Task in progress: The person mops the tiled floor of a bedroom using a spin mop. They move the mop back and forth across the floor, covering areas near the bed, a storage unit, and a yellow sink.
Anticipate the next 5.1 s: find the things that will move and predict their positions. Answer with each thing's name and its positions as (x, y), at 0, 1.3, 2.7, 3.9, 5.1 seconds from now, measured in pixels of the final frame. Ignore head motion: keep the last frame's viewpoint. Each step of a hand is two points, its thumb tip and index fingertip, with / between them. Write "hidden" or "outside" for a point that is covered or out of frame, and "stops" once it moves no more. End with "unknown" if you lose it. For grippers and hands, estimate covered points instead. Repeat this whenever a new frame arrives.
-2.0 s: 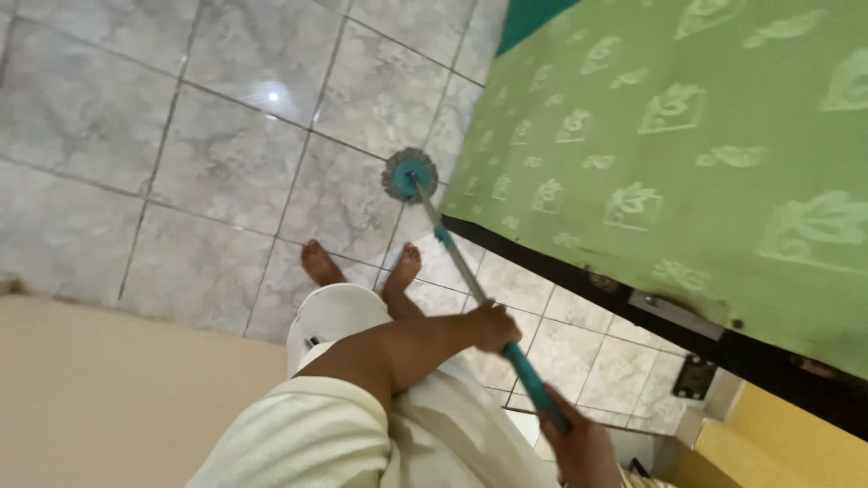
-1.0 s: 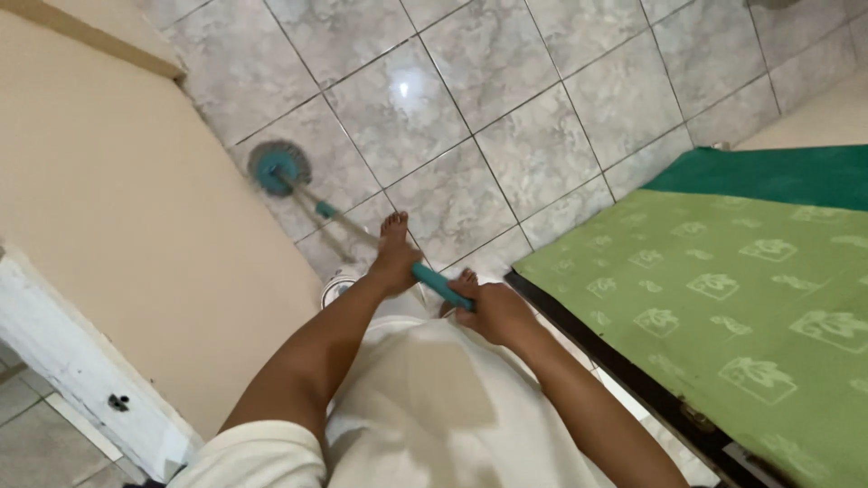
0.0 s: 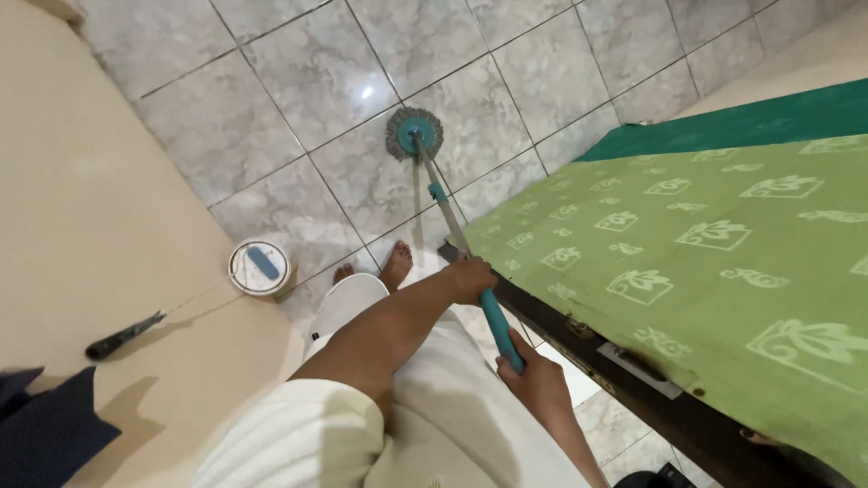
teal spin mop: (439, 197) (302, 251) (459, 267) (300, 269) (285, 287)
left hand: (485, 303)/(482, 294) (411, 294)/(406, 266) (465, 349)/(467, 335) (370, 339)/(373, 332) (357, 342)/(361, 332)
right hand: (502, 364)/(512, 331) (418, 385)/(419, 350) (443, 437)/(458, 418) (400, 426)/(399, 394) (396, 410)/(399, 376)

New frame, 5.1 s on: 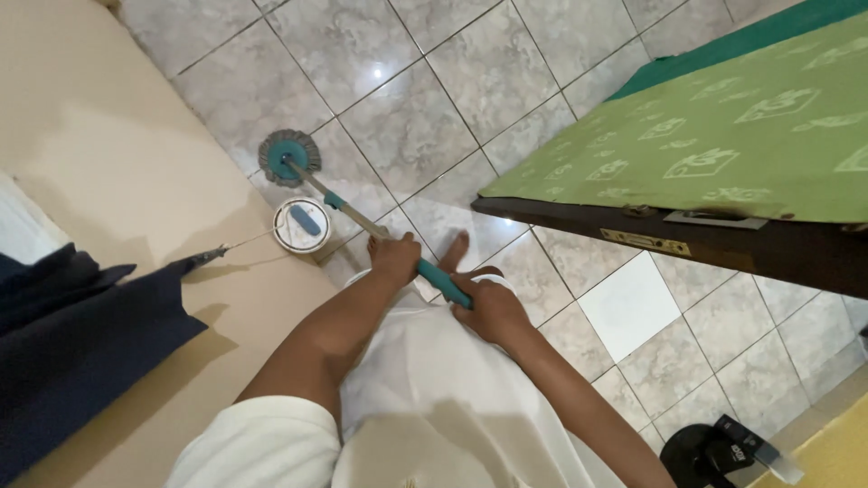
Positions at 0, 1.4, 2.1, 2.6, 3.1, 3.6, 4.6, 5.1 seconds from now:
teal spin mop: (335, 202) (538, 283) (456, 368) (421, 387) (485, 382) (636, 338) (491, 453) (493, 450)
left hand: (405, 261)/(408, 254) (584, 351)/(594, 344) (540, 385)/(549, 372) (510, 388)/(513, 369) (561, 379)/(568, 360) (699, 375)/(703, 373) (561, 436)/(559, 426) (560, 436)/(559, 420)
right hand: (454, 307)/(452, 279) (648, 423)/(647, 388) (610, 474)/(602, 436) outside/(547, 453) (647, 472)/(630, 432) (814, 460)/(797, 426) outside outside

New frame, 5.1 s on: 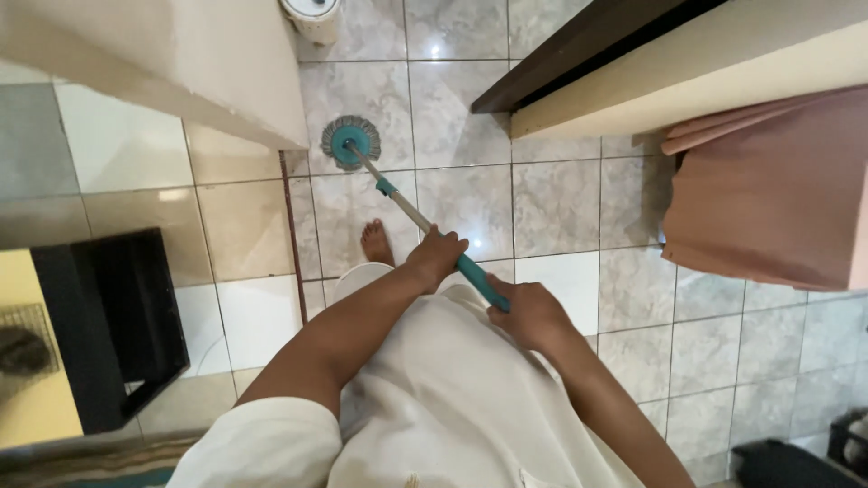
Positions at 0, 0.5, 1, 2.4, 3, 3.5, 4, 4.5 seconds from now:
teal spin mop: (388, 188) (364, 263) (367, 282) (151, 429) outside outside outside outside
left hand: (455, 266)/(463, 249) (433, 305)/(443, 285) (456, 304)/(458, 288) (202, 372)/(199, 368) (214, 438)/(221, 434) outside outside outside
right hand: (491, 317)/(488, 283) (480, 368)/(469, 329) (493, 369)/(484, 335) (146, 325)/(134, 324) (139, 422)/(134, 424) outside outside outside

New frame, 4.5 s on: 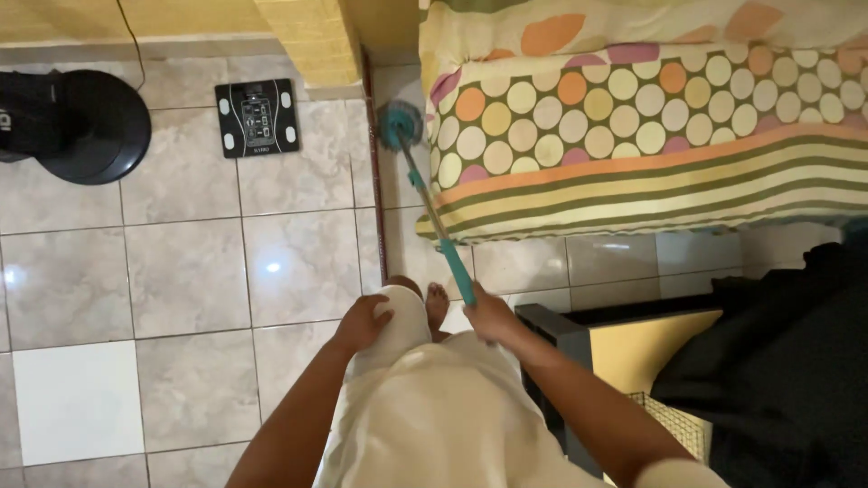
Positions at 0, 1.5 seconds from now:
teal spin mop: (418, 182) (399, 164)
left hand: (391, 311)/(388, 298) (363, 290)/(361, 278)
right hand: (463, 311)/(467, 285) (415, 291)/(432, 273)

